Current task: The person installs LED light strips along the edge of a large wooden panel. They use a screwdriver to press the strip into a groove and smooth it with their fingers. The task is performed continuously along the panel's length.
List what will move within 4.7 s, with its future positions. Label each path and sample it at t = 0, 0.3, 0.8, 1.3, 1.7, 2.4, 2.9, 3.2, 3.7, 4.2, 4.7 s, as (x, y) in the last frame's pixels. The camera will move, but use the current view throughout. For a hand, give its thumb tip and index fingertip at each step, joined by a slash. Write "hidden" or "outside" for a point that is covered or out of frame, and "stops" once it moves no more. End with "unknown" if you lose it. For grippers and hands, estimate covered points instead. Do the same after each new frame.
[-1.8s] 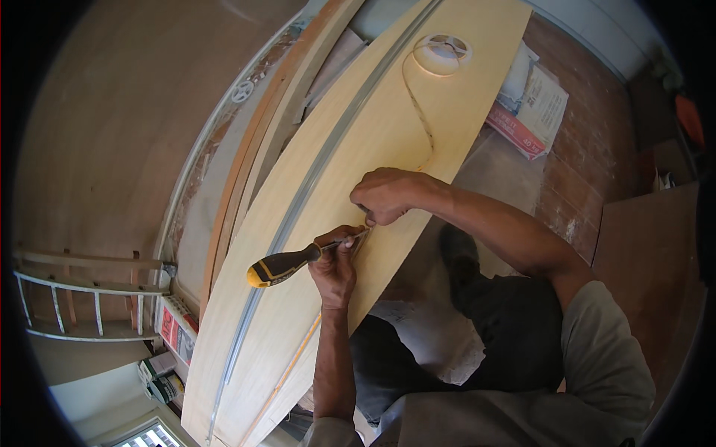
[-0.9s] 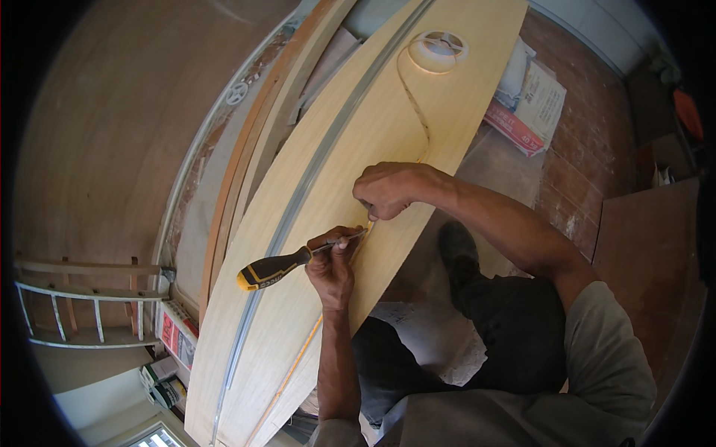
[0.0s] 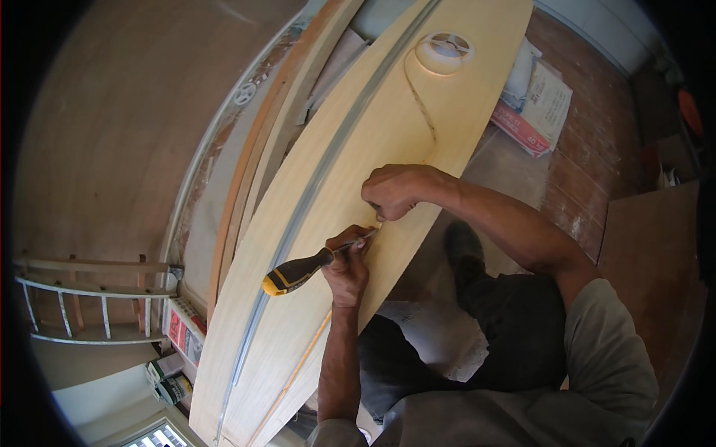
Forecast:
black and yellow screwdriver: (315, 261) (320, 262) (317, 251) (273, 255) (399, 206) (402, 223) (398, 213) (396, 214) (391, 213) (408, 198) (399, 205)
LED light strip: (380, 225) (381, 224) (380, 220) (376, 217) (373, 227) (384, 215) (384, 211) (383, 212) (383, 212) (390, 204) (386, 208)
left hand: (360, 237)/(353, 236) (362, 237)/(358, 236) (357, 234)/(354, 231) (319, 230)/(317, 226) (344, 208)/(336, 193) (384, 229)/(377, 223) (384, 226)/(381, 223) (383, 226)/(381, 224) (386, 225)/(382, 222) (384, 217)/(379, 216) (384, 219)/(377, 217)
right hand: (389, 211)/(397, 207) (390, 212)/(395, 207) (385, 214)/(388, 205) (368, 212)/(381, 199) (361, 199)/(359, 204) (448, 231)/(408, 214) (448, 222)/(408, 205) (447, 224)/(408, 203) (428, 219)/(408, 207) (443, 201)/(423, 195) (444, 213)/(407, 196)

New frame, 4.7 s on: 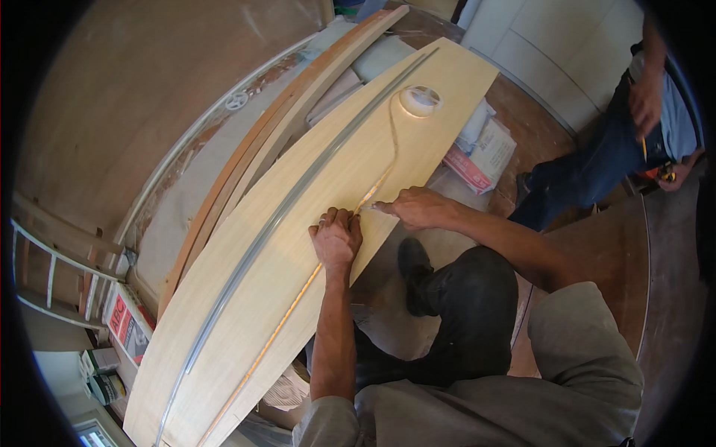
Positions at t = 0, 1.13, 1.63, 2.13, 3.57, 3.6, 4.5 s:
black and yellow screwdriver: (371, 206) (355, 149) stops
LED light strip: (358, 210) (359, 214) (358, 215) (357, 213) (345, 218) (344, 215) (353, 218)
left hand: (356, 218)/(349, 217) (357, 220)/(349, 223) (356, 221)/(348, 223) (354, 226)/(355, 222) (339, 219)/(333, 218) (340, 219)/(334, 219) (349, 231)/(345, 225)
right hand: (407, 216)/(378, 201) (366, 208)/(366, 203) (361, 210)/(367, 203) (361, 210)/(365, 203) (352, 214)/(352, 207) (353, 214)/(353, 207) (360, 210)/(362, 203)

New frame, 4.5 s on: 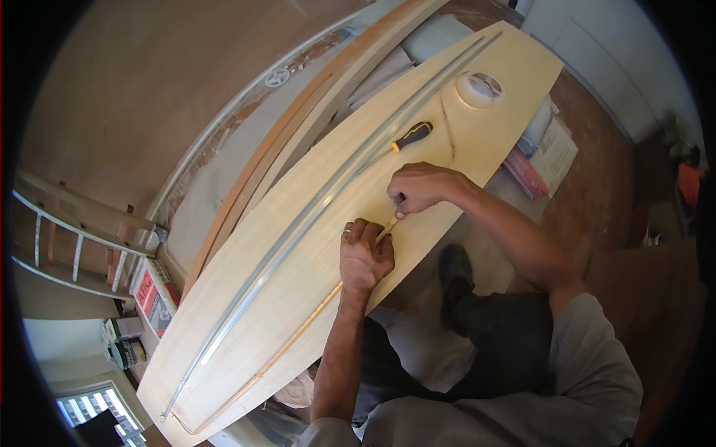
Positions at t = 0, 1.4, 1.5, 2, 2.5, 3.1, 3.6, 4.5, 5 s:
black and yellow screwdriver: (401, 143) (408, 126) (410, 115) (411, 180) (460, 194) (460, 195) (417, 128) stops
left hand: (386, 238)/(382, 231) (397, 234)/(390, 225) (396, 234)/(389, 221) (399, 231)/(390, 220) (398, 230)/(397, 224) (397, 231)/(396, 226) (395, 234)/(392, 222) stops
right hand: (401, 215)/(405, 206) (389, 154)/(385, 148) (391, 147)/(384, 141) (444, 185)/(413, 179) (441, 209)/(416, 202) (439, 209)/(417, 201) (401, 198)/(386, 192) (403, 219)/(410, 207) (408, 213)/(415, 211)

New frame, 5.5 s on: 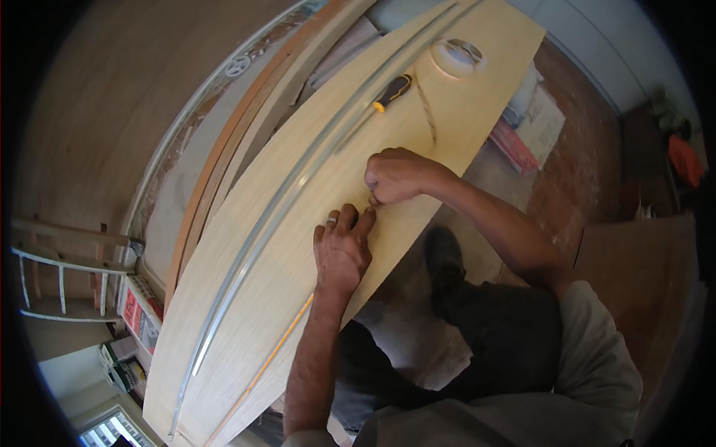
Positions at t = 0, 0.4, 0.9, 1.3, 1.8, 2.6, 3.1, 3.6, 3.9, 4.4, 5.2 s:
black and yellow screwdriver: (381, 104) (381, 104) (381, 104) (381, 104) (381, 104) (381, 104) (381, 104) (385, 104) (377, 106) (439, 158) (423, 151)
LED light strip: (373, 207) (363, 209) (357, 216) (356, 212) (355, 218) (352, 217) (366, 220) (366, 225) (368, 224) (370, 222) (373, 220)
left hand: (362, 230)/(369, 212) (351, 208)/(349, 205) (352, 213)/(346, 210) (345, 209)/(342, 208) (349, 208)/(342, 211) (353, 207)/(344, 210) (357, 243)/(350, 228) (363, 239)/(358, 231) (368, 237)/(361, 228) (370, 234)/(364, 230) (374, 236)/(367, 226)
right hand: (380, 201)/(388, 194) (378, 196)/(378, 192) (371, 200)/(372, 197) (377, 196)/(371, 191) (371, 200)/(367, 197) (371, 207)/(364, 197) (372, 201)/(366, 184) (364, 130)/(360, 127) (377, 123)/(369, 117) (416, 186)/(412, 180) (407, 187)/(407, 183)

